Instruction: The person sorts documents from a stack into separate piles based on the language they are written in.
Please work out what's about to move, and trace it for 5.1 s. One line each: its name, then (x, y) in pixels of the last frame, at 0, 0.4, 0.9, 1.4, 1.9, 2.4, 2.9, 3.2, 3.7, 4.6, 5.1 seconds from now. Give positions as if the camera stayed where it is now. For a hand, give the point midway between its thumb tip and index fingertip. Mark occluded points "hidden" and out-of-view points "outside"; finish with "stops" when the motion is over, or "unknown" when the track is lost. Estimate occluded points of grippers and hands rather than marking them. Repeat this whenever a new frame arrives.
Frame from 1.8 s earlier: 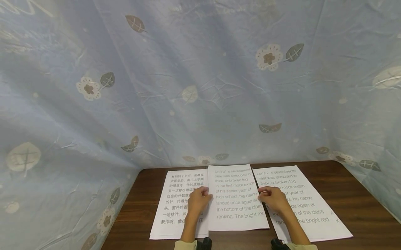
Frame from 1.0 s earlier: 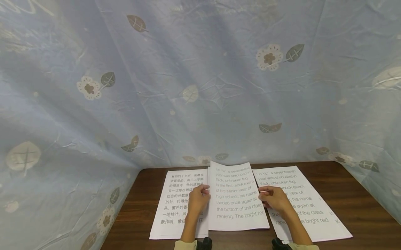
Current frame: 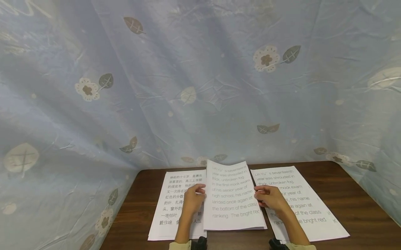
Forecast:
white sheet with English text: (231, 194) (230, 194) (224, 193) (229, 194) (244, 194) (258, 195) (273, 196) (280, 197) (289, 198) (294, 201) (294, 200)
left hand: (205, 189) (203, 189) (198, 189) (202, 190) (216, 190) (229, 191) (244, 192) (250, 193) (258, 194) (265, 196) (265, 196)
right hand: (254, 191) (252, 192) (248, 192) (252, 191) (268, 191) (283, 191) (299, 194) (306, 194) (314, 195) (319, 197) (319, 197)

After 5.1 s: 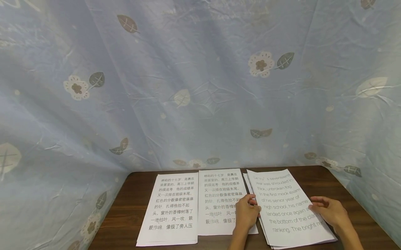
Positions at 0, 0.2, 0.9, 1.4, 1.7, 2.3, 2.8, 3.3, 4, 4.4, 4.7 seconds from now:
left hand: (257, 200) (255, 200) (242, 198) (229, 197) (221, 196) (207, 195) (198, 193) (200, 196) (201, 197) (201, 194) (201, 194)
right hand: (309, 201) (310, 201) (293, 195) (270, 194) (260, 193) (251, 194) (245, 194) stops

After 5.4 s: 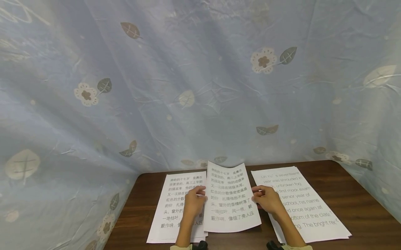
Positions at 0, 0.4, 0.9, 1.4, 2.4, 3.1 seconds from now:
white sheet with Chinese text: (229, 196) (223, 194) (214, 195) (205, 196) (187, 200) (183, 203)
left hand: (205, 192) (198, 191) (189, 192) (180, 194) (163, 198) (160, 200)
right hand: (251, 194) (246, 194) (237, 194) (229, 195) (211, 199) (206, 202)

